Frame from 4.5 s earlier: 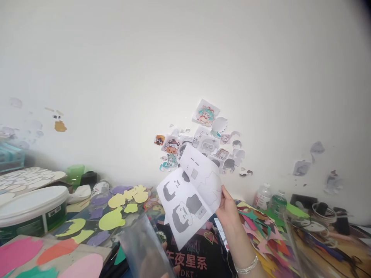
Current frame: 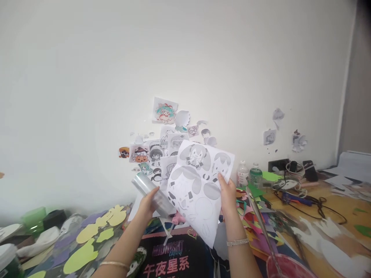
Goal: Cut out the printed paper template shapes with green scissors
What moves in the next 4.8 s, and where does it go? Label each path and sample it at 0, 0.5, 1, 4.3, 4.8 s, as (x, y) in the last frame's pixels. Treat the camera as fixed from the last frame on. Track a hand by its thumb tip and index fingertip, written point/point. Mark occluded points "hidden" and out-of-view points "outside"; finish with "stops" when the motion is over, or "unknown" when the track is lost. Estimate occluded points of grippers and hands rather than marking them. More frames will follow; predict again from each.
printed template sheet with grey shapes: (198, 188) (197, 187) (195, 188) outside outside
roll of clear plastic film: (153, 194) (156, 205) (161, 199) (161, 208) (161, 208)
left hand: (159, 187)/(156, 190) (163, 196)/(165, 194) (164, 200)/(165, 201) unknown
right hand: (220, 174)/(218, 171) (217, 174)/(217, 171) (212, 174)/(210, 173) outside outside

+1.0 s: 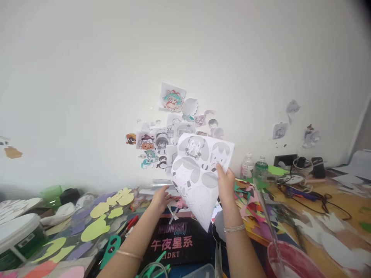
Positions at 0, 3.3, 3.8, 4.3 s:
printed template sheet with grey shapes: (201, 175) outside stops
left hand: (168, 185)/(169, 186) outside outside unknown
right hand: (217, 163)/(215, 162) outside outside outside

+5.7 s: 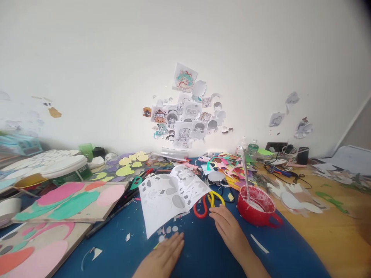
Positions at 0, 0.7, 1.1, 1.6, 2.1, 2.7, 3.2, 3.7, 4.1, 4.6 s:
printed template sheet with grey shapes: (169, 197) (169, 197) (169, 197) (169, 197) (169, 198) (178, 204) (180, 206) (185, 201) (182, 204) (182, 205)
right hand: (218, 220)/(209, 216) (216, 224)/(207, 218) (217, 225)/(207, 219) (216, 224)/(207, 220) (198, 215)/(184, 211) (214, 193)/(212, 197) (204, 178)/(204, 174) (203, 178)/(205, 174) (202, 178)/(205, 172) (202, 176)/(206, 171)

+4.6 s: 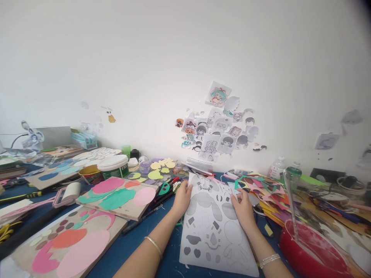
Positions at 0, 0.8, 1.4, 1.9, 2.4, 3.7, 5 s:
right hand: (233, 194)/(236, 189) (234, 195)/(237, 188) (234, 196)/(236, 189) (231, 197)/(233, 192) (232, 199)/(232, 193) (231, 200)/(231, 194) (230, 201)/(228, 195)

